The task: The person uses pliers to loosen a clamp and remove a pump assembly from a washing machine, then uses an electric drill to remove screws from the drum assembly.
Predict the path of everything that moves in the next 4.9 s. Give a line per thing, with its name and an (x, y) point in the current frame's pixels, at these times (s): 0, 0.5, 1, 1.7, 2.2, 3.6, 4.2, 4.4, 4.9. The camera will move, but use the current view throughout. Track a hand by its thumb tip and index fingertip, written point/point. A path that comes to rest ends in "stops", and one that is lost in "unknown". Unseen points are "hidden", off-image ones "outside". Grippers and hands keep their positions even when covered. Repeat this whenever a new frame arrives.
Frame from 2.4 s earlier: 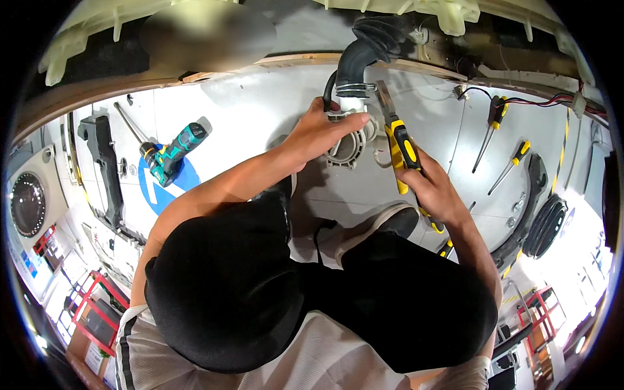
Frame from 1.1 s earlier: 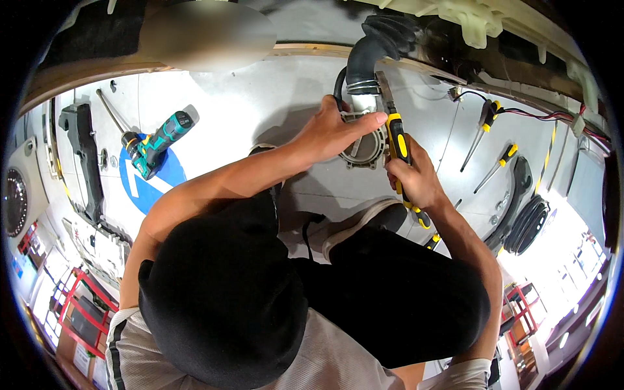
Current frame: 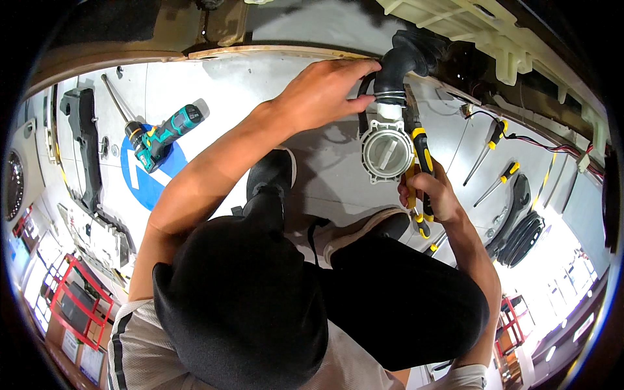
yellow and black pliers: (418, 141) (414, 144) (407, 142) (407, 145) (414, 148) (423, 147) (425, 145) (427, 146) (422, 156)
white drain pump assembly: (387, 146) (387, 146) (387, 146) (384, 149) (387, 157) (388, 153) (389, 156) (390, 157) (385, 174)
left hand: (365, 97)/(379, 60) (365, 102)/(379, 64) (362, 93)/(380, 62) (394, 150)/(379, 109) (400, 159)/(385, 113) (405, 156)/(393, 115) (408, 154)/(392, 112) (407, 160)/(398, 115) (395, 166)/(390, 132)
right hand: (413, 178)/(403, 165) (403, 177)/(398, 165) (392, 170)/(382, 161) (392, 177)/(393, 165) (406, 181)/(410, 160) (416, 183)/(424, 163) (417, 185)/(418, 167) (420, 184)/(427, 163) (419, 195)/(425, 174)

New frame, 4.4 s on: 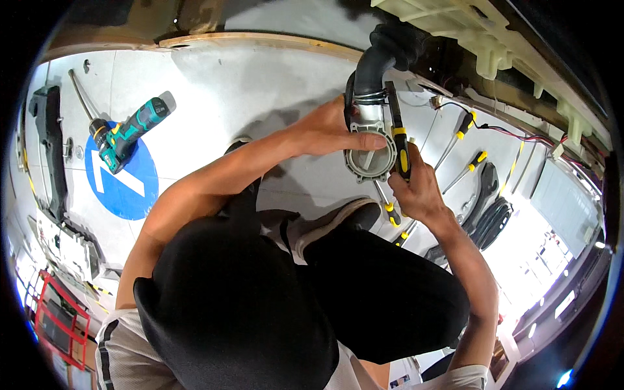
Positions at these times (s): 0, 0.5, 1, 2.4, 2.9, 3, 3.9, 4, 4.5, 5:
yellow and black pliers: (399, 136) (394, 148) (398, 152) (416, 133) (408, 133) (403, 133) (424, 152) (420, 150) (429, 162) (429, 162)
white drain pump assembly: (371, 146) (365, 162) (369, 159) (336, 193) (325, 194) (324, 192) (329, 179) (330, 176) (365, 181) (389, 174)
left hand: (383, 150)/(370, 107) (370, 156)/(362, 123) (374, 163)/(358, 126) (333, 196)/(335, 154) (320, 191)/(320, 154) (321, 189)/(319, 154) (317, 173)/(319, 134) (315, 166)/(321, 130) (342, 194)/(342, 109) (326, 196)/(406, 164)
right hand: (393, 174)/(399, 153) (393, 184)/(397, 164) (394, 187)/(385, 177) (413, 170)/(406, 154) (399, 164)/(408, 126) (390, 166)/(398, 130) (411, 167)/(429, 155) (408, 165)/(426, 153) (403, 163)/(391, 158) (439, 169)/(416, 143)

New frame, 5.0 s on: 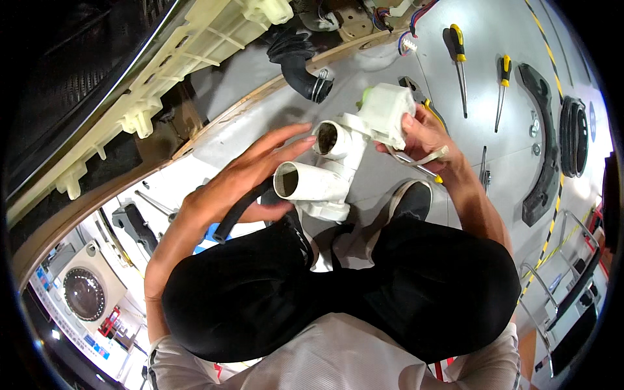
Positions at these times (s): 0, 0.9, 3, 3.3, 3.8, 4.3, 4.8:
white drain pump assembly: (341, 156) (340, 167) (340, 177) (346, 180) (352, 175) (368, 156) (382, 137)
left hand: (288, 204)/(317, 143) (345, 172)/(350, 128) (302, 106)/(331, 128) (304, 106)/(334, 137) (325, 104)/(336, 141) (328, 113)/(346, 130) (314, 115)/(328, 117)
right hand: (406, 114)/(381, 104) (428, 72)/(376, 92) (361, 160)/(360, 152) (369, 150)/(368, 150) (387, 170)/(364, 156) (395, 159)/(367, 153) (385, 150)/(374, 133)

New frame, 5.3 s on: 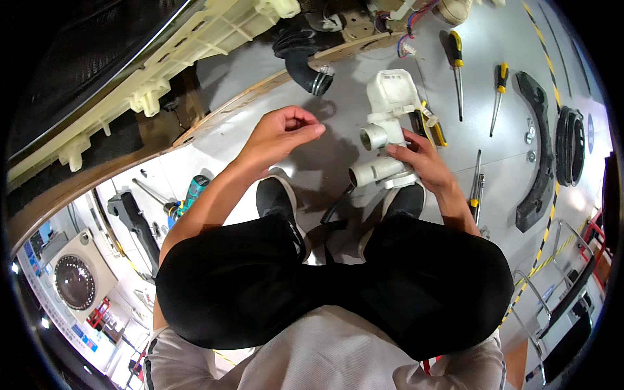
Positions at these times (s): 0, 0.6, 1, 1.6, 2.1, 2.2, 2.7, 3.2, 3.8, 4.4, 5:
white drain pump assembly: (390, 132) (447, 136) (497, 176) (501, 196) (518, 195) (513, 194) (523, 192) (520, 201) stops
black rubber hose with clamp: (298, 63) (298, 63) (298, 63) (298, 63) (298, 63) (298, 63) (298, 63) (298, 63) (303, 57) (327, 31) (313, 30)
left hand: (317, 124)/(319, 125) (326, 169)/(324, 165) (325, 182)/(322, 180) (323, 177)/(322, 172) (328, 177)/(328, 169) (331, 176)/(329, 167) (332, 175)/(329, 170) (308, 108)/(310, 100) (286, 99)/(308, 69) (337, 59)/(318, 44) (334, 66)/(332, 53)
right hand: (391, 149)/(383, 133) (442, 153)/(445, 146) (495, 180)/(491, 178) (506, 194)/(500, 197) (506, 192)/(515, 193) (491, 204)/(504, 191) (507, 208)/(512, 193) (422, 172)/(424, 153) (376, 165)/(371, 161) (375, 164)/(369, 161) (367, 167)/(361, 163)

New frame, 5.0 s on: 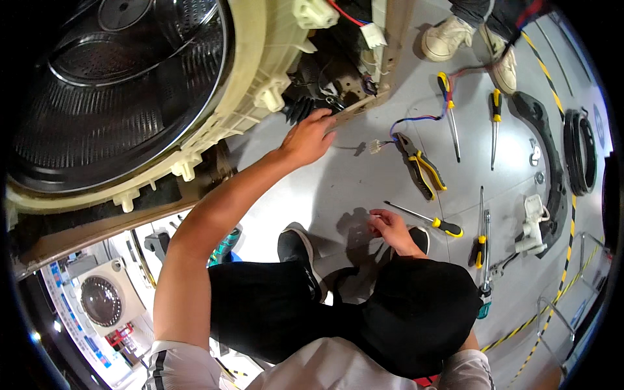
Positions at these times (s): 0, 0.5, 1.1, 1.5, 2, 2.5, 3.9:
black rubber hose with clamp: (307, 108) (322, 108) (322, 108) (322, 108) (322, 108) (322, 108) hidden
left hand: (334, 132)/(333, 120) (409, 233)/(433, 198) (429, 343)/(458, 309) (376, 331)/(356, 327) outside outside unknown
right hand: (373, 218)/(370, 215) (384, 159)/(355, 160) (475, 297)/(453, 268) outside/(433, 357) outside/(338, 376) outside outside

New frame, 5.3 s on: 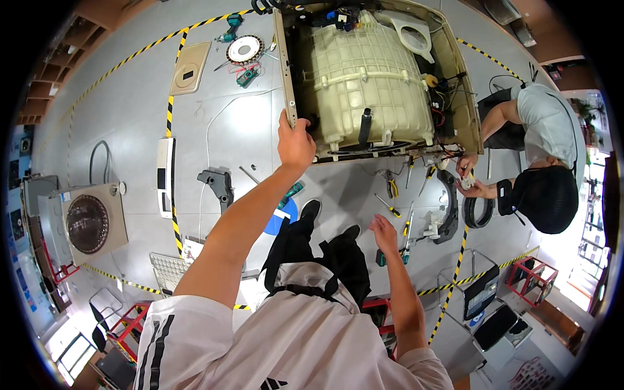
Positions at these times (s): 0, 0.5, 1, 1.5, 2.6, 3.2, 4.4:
left hand: (305, 135)/(308, 124) (298, 136)/(301, 126) (296, 140)/(299, 130) (297, 137)/(300, 128) (298, 138)/(298, 127) (294, 139)/(283, 129) (277, 273)/(283, 269)
right hand: (374, 221)/(376, 216) (412, 107)/(420, 94) (376, 99)/(389, 82) unknown

